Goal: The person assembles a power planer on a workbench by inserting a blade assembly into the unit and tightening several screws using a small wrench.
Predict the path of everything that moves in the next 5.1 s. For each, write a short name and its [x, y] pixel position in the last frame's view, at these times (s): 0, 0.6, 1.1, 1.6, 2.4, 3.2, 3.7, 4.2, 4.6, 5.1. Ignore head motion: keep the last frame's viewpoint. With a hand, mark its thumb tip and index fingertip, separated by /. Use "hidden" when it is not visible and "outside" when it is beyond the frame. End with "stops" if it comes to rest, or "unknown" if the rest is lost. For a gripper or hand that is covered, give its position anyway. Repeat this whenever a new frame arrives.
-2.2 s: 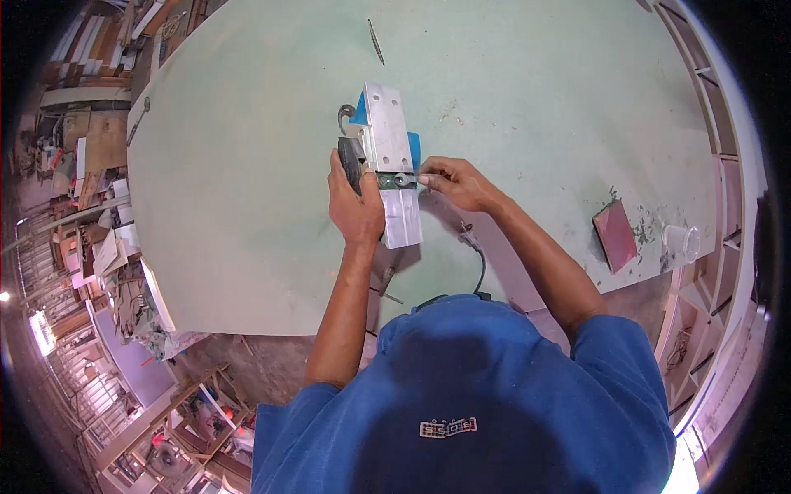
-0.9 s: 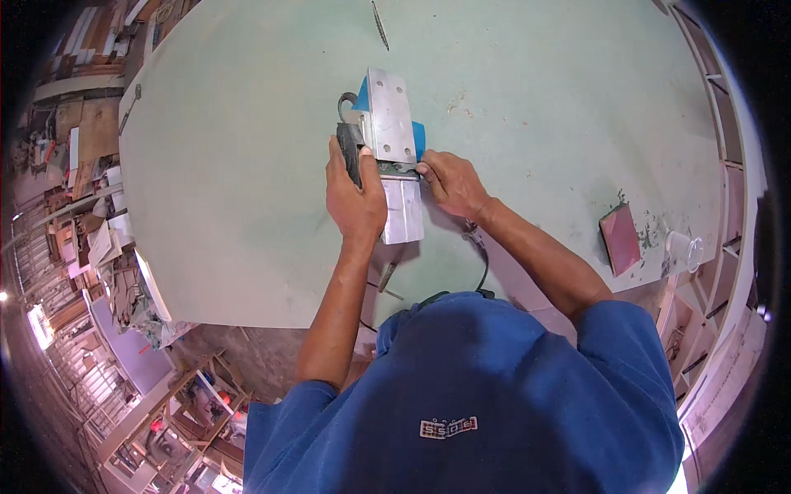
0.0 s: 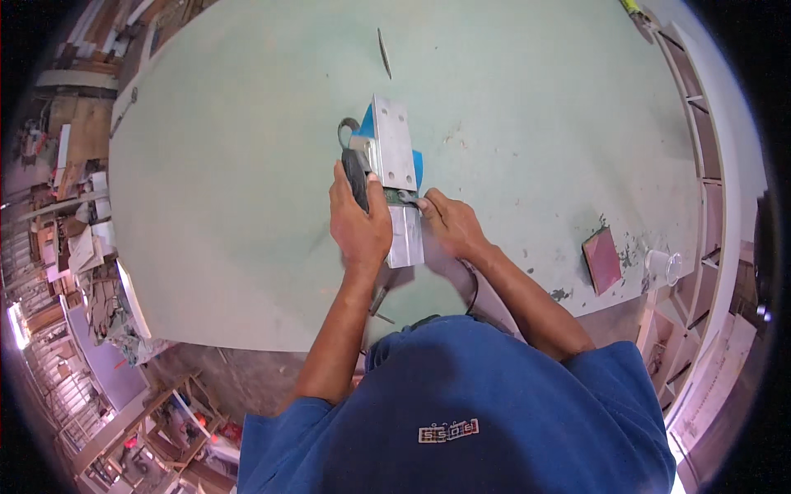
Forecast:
small metal wrench: [417, 201] [417, 201] [406, 197] [393, 216] [414, 217] [426, 210] [425, 208] [427, 211] [427, 214] [427, 220]
left hand: [373, 180]/[337, 164] [370, 183]/[332, 164] [370, 182]/[332, 164] [369, 182]/[333, 165] [370, 178]/[339, 159] [383, 200]/[352, 193] [385, 221]/[347, 187] [409, 240]/[388, 199] [420, 246]/[400, 206] [422, 243]/[403, 211]
right hand: [422, 201]/[430, 207] [422, 202]/[429, 206] [412, 198]/[416, 196] [394, 213]/[404, 231] [420, 208]/[412, 230] [430, 208]/[443, 218] [431, 210]/[447, 218] [432, 213]/[444, 219] [430, 219]/[444, 222] [435, 224]/[449, 224]

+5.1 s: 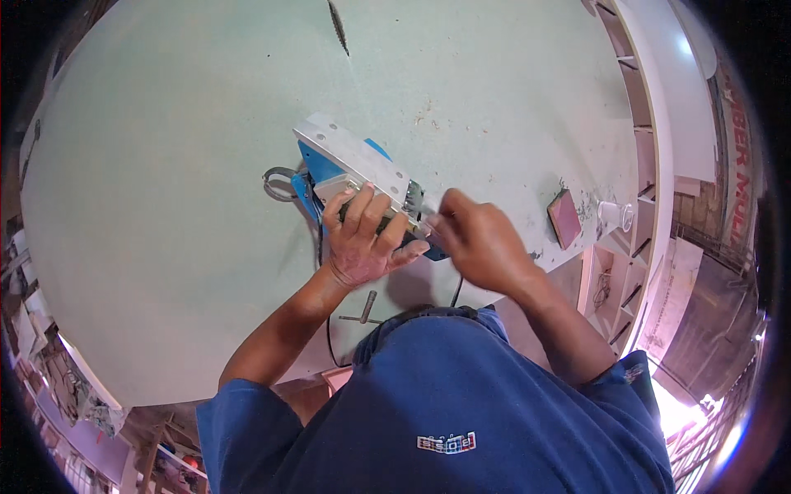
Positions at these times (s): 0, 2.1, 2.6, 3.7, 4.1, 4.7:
right hand: [438, 224]/[450, 220] [432, 212]/[446, 230] [430, 219]/[442, 242] [436, 206]/[447, 228] [428, 200]/[442, 215] [428, 212]/[444, 218]

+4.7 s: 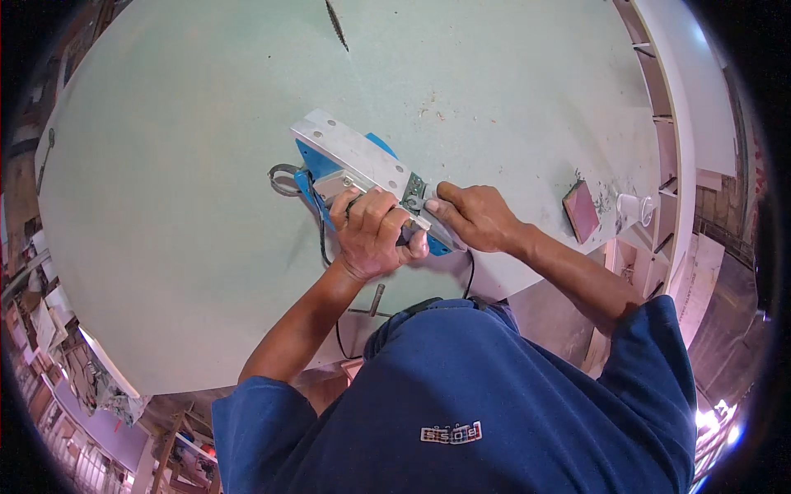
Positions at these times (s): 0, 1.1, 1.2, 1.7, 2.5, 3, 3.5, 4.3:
blue and silver power planer: [373, 183] [373, 184] [373, 183] [375, 184] [376, 184] [372, 182] [367, 181] [389, 190]
small metal wrench: [426, 205] [435, 195] [429, 199] [423, 196] [420, 200] [420, 200] [428, 205] [495, 151]
left hand: [420, 230]/[401, 214] [421, 228]/[401, 212] [420, 228]/[400, 212] [418, 230]/[399, 214] [420, 233]/[401, 217] [415, 229]/[397, 212] [417, 232]/[399, 214] [381, 206]/[373, 194]
right hand: [431, 206]/[449, 211] [443, 194]/[463, 206] [437, 198]/[458, 205] [429, 192]/[445, 189] [424, 196]/[436, 193] [422, 196]/[435, 191] [427, 206]/[446, 208] [496, 156]/[501, 167]

